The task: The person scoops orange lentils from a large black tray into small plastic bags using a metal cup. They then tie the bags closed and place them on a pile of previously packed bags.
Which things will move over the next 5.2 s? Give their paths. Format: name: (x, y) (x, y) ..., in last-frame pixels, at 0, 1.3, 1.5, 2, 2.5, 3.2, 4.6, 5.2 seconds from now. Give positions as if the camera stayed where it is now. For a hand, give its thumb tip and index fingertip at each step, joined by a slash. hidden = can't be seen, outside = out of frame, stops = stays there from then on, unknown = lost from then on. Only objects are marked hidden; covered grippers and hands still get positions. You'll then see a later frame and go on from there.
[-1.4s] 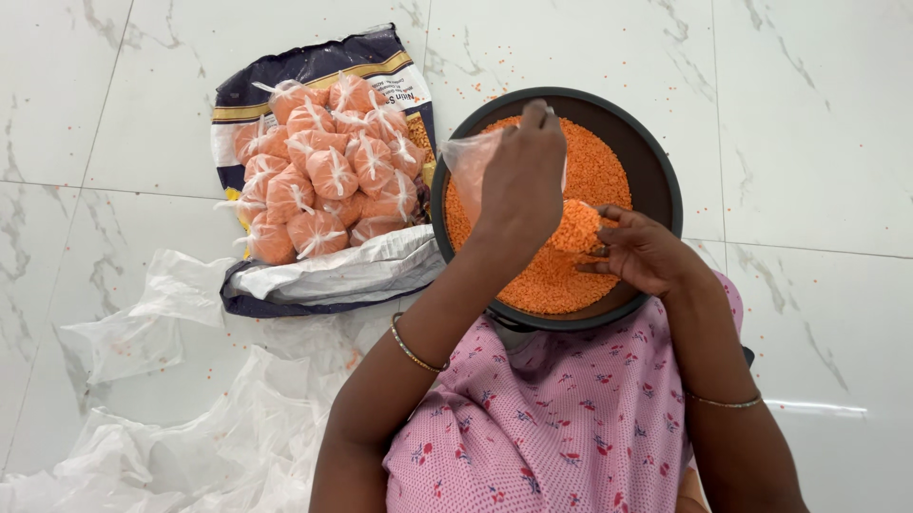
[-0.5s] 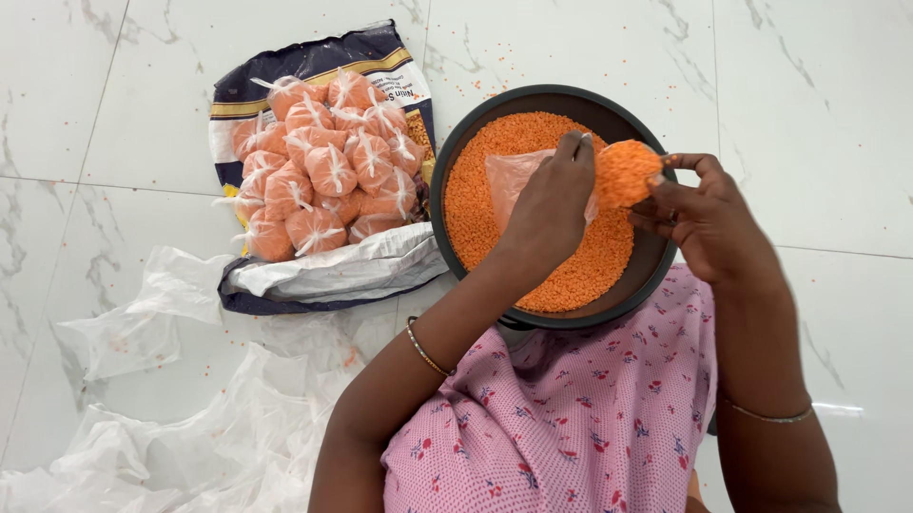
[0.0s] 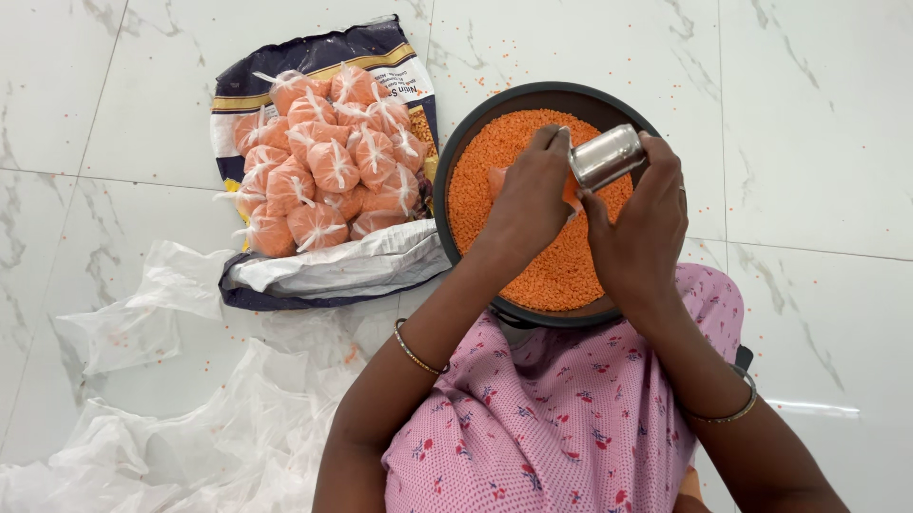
small metal cup: (606, 157) (621, 228) stops
small clear plastic bag: (514, 185) (561, 191) (558, 210) (558, 222) (560, 244) (557, 242) (555, 249) (551, 233)
left hand: (572, 207)/(562, 131) (508, 195)/(504, 167) (514, 199)/(503, 187) (524, 194)/(541, 189) (540, 208)/(542, 215) (545, 217)/(558, 218) (557, 225)/(549, 235) (553, 230)/(549, 226)
right hand: (588, 195)/(642, 138) (613, 179)/(611, 171) (602, 200)/(615, 190) (605, 195)/(610, 208) (569, 223)/(572, 212) (579, 219)/(577, 216) (560, 225)/(564, 219) (555, 236)/(563, 217)

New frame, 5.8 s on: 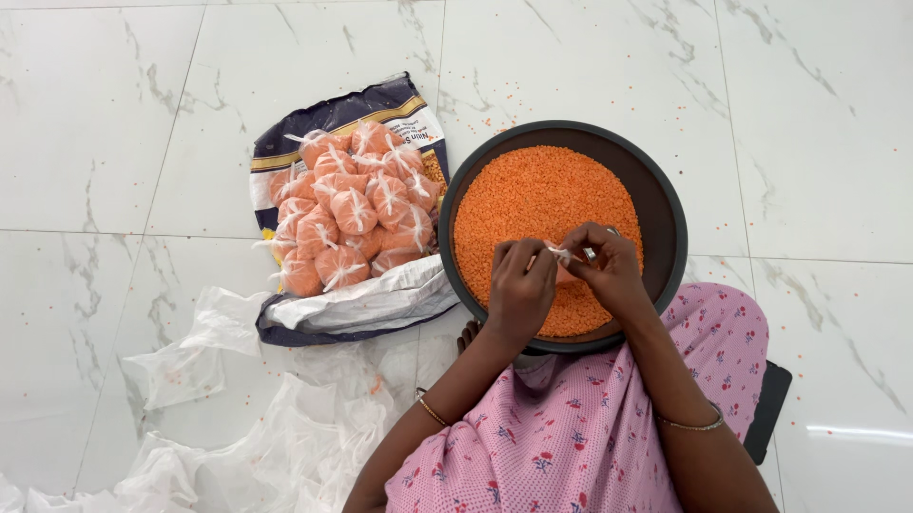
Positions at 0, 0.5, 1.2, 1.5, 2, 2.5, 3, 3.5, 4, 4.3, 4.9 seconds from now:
small metal cup: (599, 242) (599, 242) (599, 242) (591, 242) (579, 241) (583, 242) (578, 242) (581, 242) (583, 245) (590, 241) (590, 241)
small clear plastic bag: (562, 265) (555, 267) (566, 246) (567, 259) (557, 259) (380, 206) (395, 241) stops
small clear plastic bag: (227, 322) (227, 322) (227, 322) (227, 322) (227, 322) (227, 322) (227, 322) (225, 322) (266, 203) (562, 193) (553, 223)
left hand: (555, 260)/(553, 255) (559, 268)/(555, 259) (564, 272)/(564, 264) (564, 255)/(559, 234) (553, 255)/(541, 253) (367, 217)/(358, 226) (257, 318)/(242, 317) (253, 336)/(253, 335) (297, 258)/(303, 234) (545, 244)/(564, 214) (529, 234)/(526, 218)
right hand: (562, 260)/(566, 252) (569, 253)/(568, 256) (602, 224)/(605, 230) (579, 239)/(587, 243) (627, 217)/(612, 228) (618, 211)/(604, 229) (599, 214)/(590, 232) (594, 219)/(587, 237) (594, 219)/(592, 236) (581, 232)/(580, 239) (560, 257)/(563, 260)

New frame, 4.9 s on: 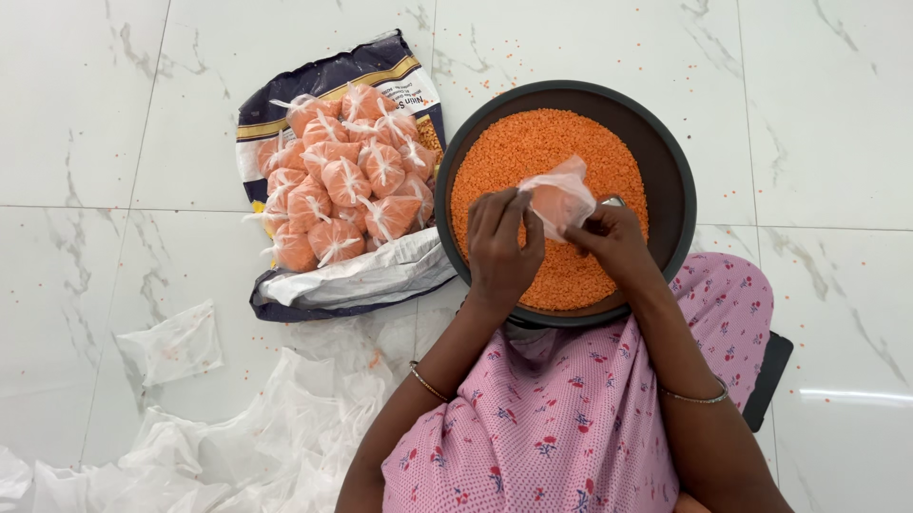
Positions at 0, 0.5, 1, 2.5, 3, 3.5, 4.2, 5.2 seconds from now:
small metal cup: (605, 208) (593, 213) (556, 248) (619, 175) (585, 154) (629, 155) (603, 214) (603, 214)
small clear plastic bag: (558, 197) (544, 193) (535, 182) (560, 179) (556, 189) (555, 196) (561, 205) (564, 212)
left hand: (531, 207)/(528, 190) (510, 216)/(506, 176) (507, 217)/(506, 179) (557, 212)/(565, 175) (551, 203)/(551, 174) (535, 224)/(532, 167) (489, 202)/(499, 188) (524, 198)/(514, 182)
right hand: (564, 230)/(566, 233) (587, 215)/(611, 191) (547, 257)/(553, 239) (655, 162)/(642, 160) (573, 185)/(618, 132) (611, 170)/(662, 143) (612, 207)/(610, 198) (608, 211)/(612, 203)

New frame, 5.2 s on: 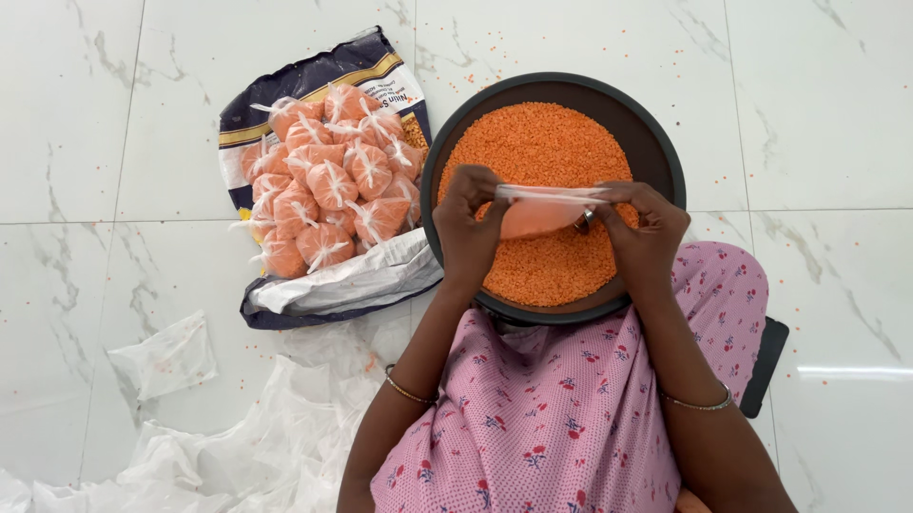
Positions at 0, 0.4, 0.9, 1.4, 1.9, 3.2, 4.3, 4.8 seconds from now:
small clear plastic bag: (542, 211) (549, 211) (555, 237) (562, 241) (556, 235) (557, 238) (559, 241) (563, 265)
left hand: (508, 195)/(496, 180) (511, 192)/(524, 185) (539, 216)/(539, 206) (557, 235)/(557, 226) (540, 218)/(554, 215) (558, 223)/(549, 232) (555, 238)/(556, 235) (561, 253)/(563, 240)
right hand: (594, 204)/(598, 196) (597, 200)/(603, 199) (562, 226)/(562, 209) (573, 220)/(573, 215) (571, 216)/(573, 209) (562, 223)/(564, 209) (561, 235)/(559, 221) (563, 233)/(556, 229)

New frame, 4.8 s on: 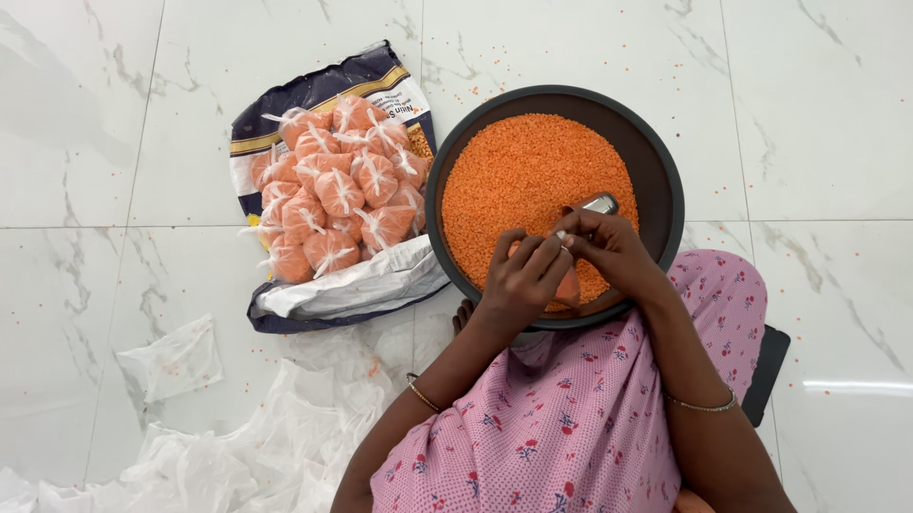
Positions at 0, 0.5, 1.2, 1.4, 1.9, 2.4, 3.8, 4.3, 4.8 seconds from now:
small clear plastic bag: (564, 271) (573, 243) (561, 259) (481, 194) (309, 209) stops
small clear plastic bag: hidden hidden hidden hidden hidden (288, 419) (548, 193) (570, 188) (565, 181)
left hand: (562, 260)/(564, 247) (571, 277)/(574, 273) (565, 238)/(560, 242) (473, 196)/(463, 212) (298, 213)/(287, 213) (273, 408)/(263, 412) (502, 200)/(498, 194) (588, 271)/(575, 217) (527, 219)/(530, 200)
right hand: (564, 240)/(557, 236) (584, 216)/(593, 216) (575, 238)/(579, 228) (588, 205)/(585, 206) (579, 213)/(575, 219) (574, 216)/(572, 219) (591, 202)/(597, 187) (586, 209)/(597, 216) (583, 212)/(585, 214)

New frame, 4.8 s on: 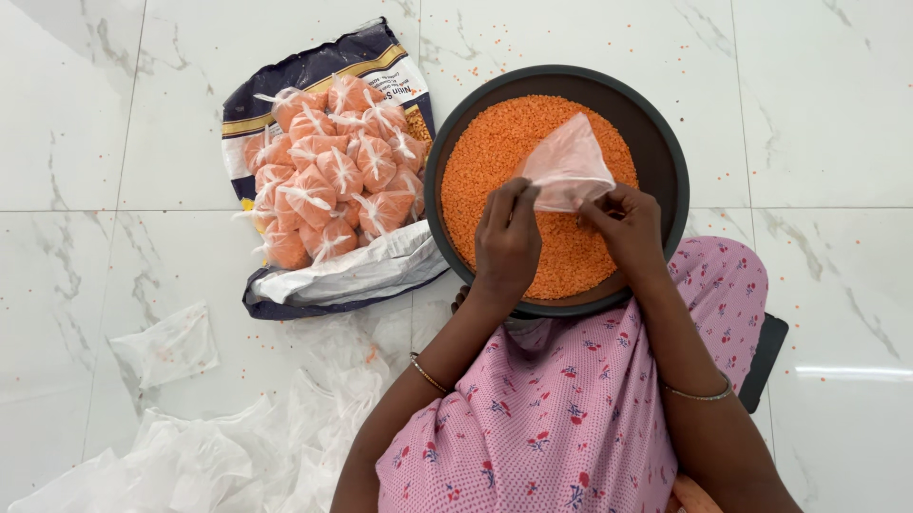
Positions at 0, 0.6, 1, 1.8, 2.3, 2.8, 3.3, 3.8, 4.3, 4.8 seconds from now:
small metal cup: hidden (554, 227) (553, 225) (598, 173) (605, 135) (562, 145) (598, 142) (572, 193) stops
small clear plastic bag: (566, 167) (547, 151) (558, 141) (528, 145) (514, 162) (548, 163) (549, 170) (550, 181) (545, 201) (560, 213)
left hand: (527, 206)/(530, 186) (522, 200)/(526, 172) (511, 163)/(522, 125) (506, 173)/(516, 124) (549, 188)/(555, 137) (550, 190)/(537, 138) (522, 194)/(523, 135) (513, 221)/(516, 195) (486, 198)/(496, 183) (531, 183)/(544, 178)
right hand: (583, 199)/(585, 201) (551, 243)/(551, 214) (542, 238)/(542, 224) (627, 182)/(620, 169) (644, 138)/(679, 126) (556, 176)/(611, 136) (584, 172)/(643, 141) (577, 189)/(570, 177) (597, 189)/(594, 180) (589, 198)/(595, 193)

